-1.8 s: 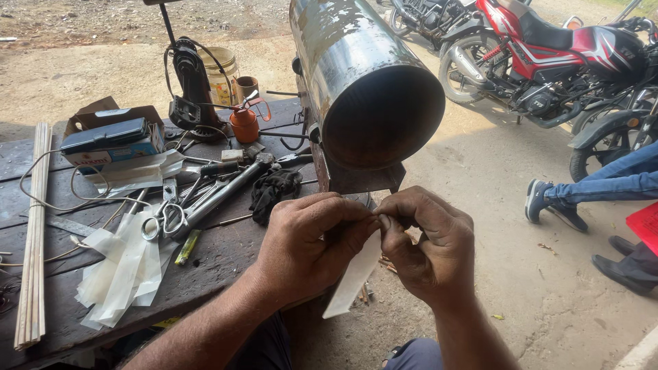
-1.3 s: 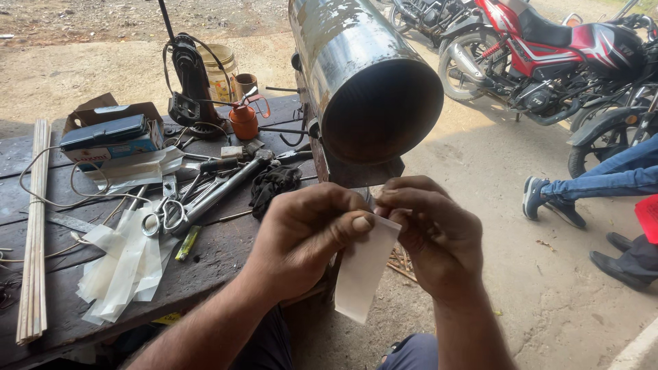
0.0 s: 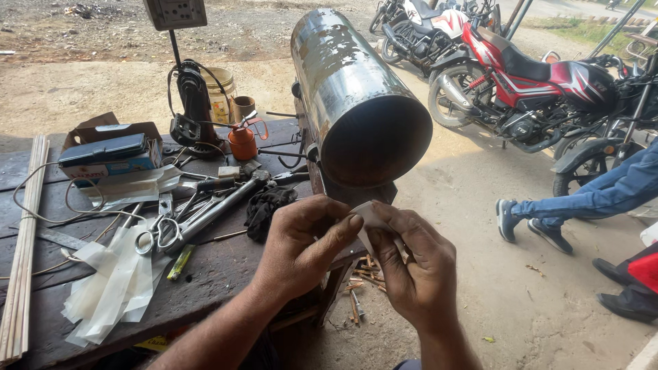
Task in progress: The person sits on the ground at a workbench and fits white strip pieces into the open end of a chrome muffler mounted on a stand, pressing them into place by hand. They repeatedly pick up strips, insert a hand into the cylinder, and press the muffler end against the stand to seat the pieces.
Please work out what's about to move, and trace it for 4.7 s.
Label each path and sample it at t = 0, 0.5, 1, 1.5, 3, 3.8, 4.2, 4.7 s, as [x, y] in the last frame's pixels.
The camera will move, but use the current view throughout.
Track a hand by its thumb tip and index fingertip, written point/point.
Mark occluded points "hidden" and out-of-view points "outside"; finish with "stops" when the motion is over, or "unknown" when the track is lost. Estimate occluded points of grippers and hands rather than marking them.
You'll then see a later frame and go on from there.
chrome metal cylinder: [353, 92] [353, 92] [350, 88] [354, 90] [352, 82] stops
rusty swivel cradle stand: [339, 189] [339, 189] [314, 141] [304, 133] [347, 190] stops
white translucent strip: [374, 228] [360, 225] [414, 154] [406, 199] hidden hidden hidden hidden
left hand: [359, 225]/[359, 222] [338, 201]/[342, 198] [354, 167]/[351, 100] [389, 206]/[399, 193] [383, 121]/[399, 94] [389, 124]/[399, 96] [391, 125]/[398, 95] [393, 145]/[399, 95]
right hand: [373, 231]/[372, 206] [349, 240]/[357, 197] [390, 160]/[406, 128] [384, 210]/[396, 169] [394, 124]/[401, 128] [386, 126]/[399, 119] [388, 124]/[399, 110] [381, 140]/[386, 126]

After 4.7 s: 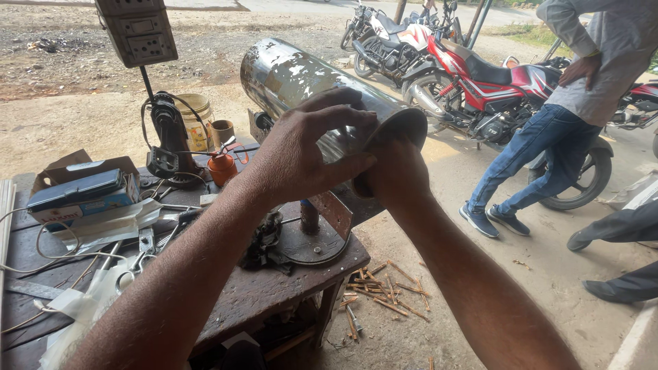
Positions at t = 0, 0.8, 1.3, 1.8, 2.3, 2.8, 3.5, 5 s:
chrome metal cylinder: [327, 103] [327, 104] [329, 106] [328, 106] [328, 105] [331, 106] [331, 104] [307, 111]
rusty swivel cradle stand: [334, 208] [335, 216] [334, 212] [331, 211] [329, 212] [331, 212] [335, 208] [304, 206]
left hand: [373, 163]/[374, 115] [349, 173]/[376, 110] [350, 160]/[386, 107] [340, 163]/[377, 108] [337, 168]/[372, 107] [336, 168]/[371, 112] [342, 167]/[372, 106] [291, 179]/[294, 160]
right hand: [362, 156]/[365, 142] [364, 164]/[367, 148] [368, 170]/[370, 159] [357, 164]/[360, 158] [357, 177]/[354, 162] [340, 237]/[354, 159] [340, 228]/[341, 167] [307, 88]/[309, 83]

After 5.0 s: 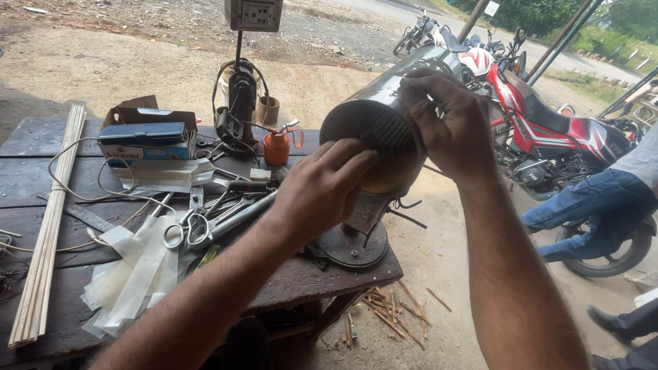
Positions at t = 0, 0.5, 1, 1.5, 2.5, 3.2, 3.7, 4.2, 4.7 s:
chrome metal cylinder: [396, 115] [392, 116] [389, 112] [393, 112] [397, 114] [395, 114] [400, 117] [411, 118] [410, 112]
rusty swivel cradle stand: [370, 209] [358, 203] [360, 202] [359, 204] [364, 205] [362, 206] [353, 201] stops
left hand: [357, 177]/[367, 160] [364, 135]/[364, 133] [361, 128]/[360, 127] [367, 132]/[367, 130] [372, 141]/[371, 144] [366, 170]/[365, 162] [272, 282]/[263, 260] [252, 353]/[245, 319] [222, 253]/[214, 239]
right hand: [407, 93]/[405, 87] [395, 86]/[396, 83] [390, 89]/[392, 84] [399, 94]/[401, 83] [405, 100]/[406, 86] [404, 100]/[405, 87] [414, 101]/[413, 88] [425, 103]/[421, 98] [420, 102]/[421, 86]

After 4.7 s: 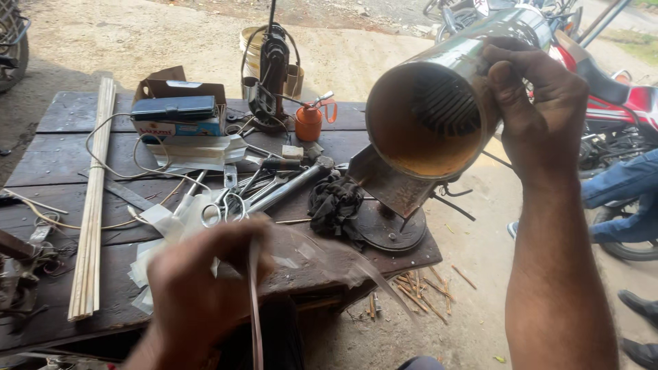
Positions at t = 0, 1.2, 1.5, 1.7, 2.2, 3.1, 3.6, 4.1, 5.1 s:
chrome metal cylinder: [463, 84] hidden hidden [440, 77] [474, 84] [477, 97] [485, 161] stops
rusty swivel cradle stand: [396, 185] hidden hidden [420, 143] [427, 153] [431, 203] [447, 211] stops
white translucent strip: hidden hidden [196, 237] [196, 241] [178, 221] [380, 300] [414, 344] [385, 350] outside
left hand: [265, 240]/[257, 225] [199, 230]/[189, 221] [214, 252]/[180, 220] [203, 251]/[176, 218] [173, 227]/[159, 202] [381, 282]/[383, 279] [414, 340]/[409, 350] [383, 328]/[388, 316] [435, 347]/[436, 328]

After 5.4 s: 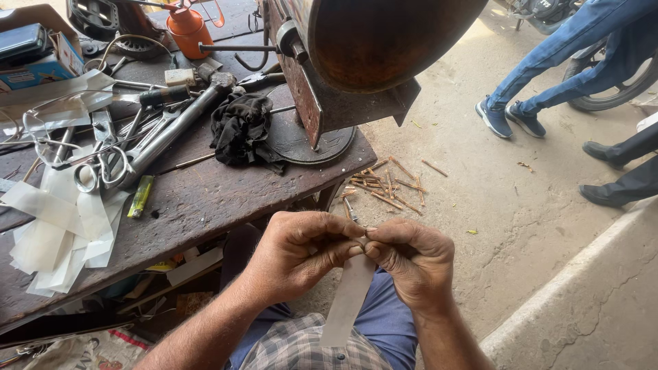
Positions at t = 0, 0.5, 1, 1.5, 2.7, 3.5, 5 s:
white translucent strip: [351, 290] [352, 294] [327, 258] [310, 233] [351, 271] [387, 285] [370, 267]
left hand: [355, 252]/[361, 237] [355, 255]/[358, 241] [330, 253]/[330, 244] [315, 223]/[305, 225] [347, 274]/[336, 273] [375, 340]/[375, 316] [376, 239]/[378, 226]
right hand: [374, 252]/[374, 237] [371, 249]/[372, 237] [342, 250]/[345, 249] [344, 234]/[348, 231] [355, 271]/[354, 264] [381, 267]/[380, 255] [384, 237]/[382, 227]

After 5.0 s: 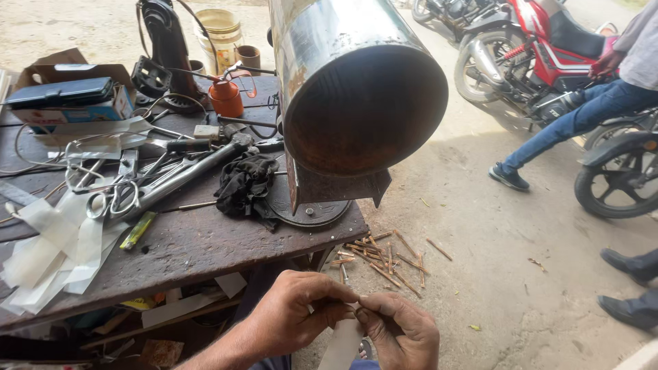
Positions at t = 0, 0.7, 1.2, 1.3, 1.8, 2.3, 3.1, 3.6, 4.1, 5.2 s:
chrome metal cylinder: [347, 62] [347, 62] [347, 62] [347, 62] [347, 62] [347, 62] [347, 62] [347, 62] [343, 46] [354, 36]
rusty swivel cradle stand: [329, 185] [329, 185] [329, 185] [329, 185] [329, 185] [329, 185] [329, 185] [329, 185] [359, 181] [346, 181]
white translucent strip: [341, 344] [305, 331] [282, 305] [297, 304] [287, 333] [325, 285] [330, 255] [325, 246] [425, 136] hidden
left hand: [350, 314]/[354, 299] [314, 303]/[317, 292] [293, 278]/[287, 276] [293, 285]/[294, 285] [302, 320]/[303, 308] [323, 294]/[312, 297] [314, 264]/[321, 262] [308, 227]/[317, 214] [348, 119]/[374, 42] [349, 106]/[395, 35]
right hand: [364, 313]/[363, 302] [330, 301]/[329, 292] [335, 281]/[331, 276] [334, 291]/[328, 281] [316, 313]/[313, 301] [343, 292]/[343, 285] [337, 277]/[338, 255] [334, 261]/[339, 231] [411, 148]/[441, 123] [407, 60]/[417, 70]

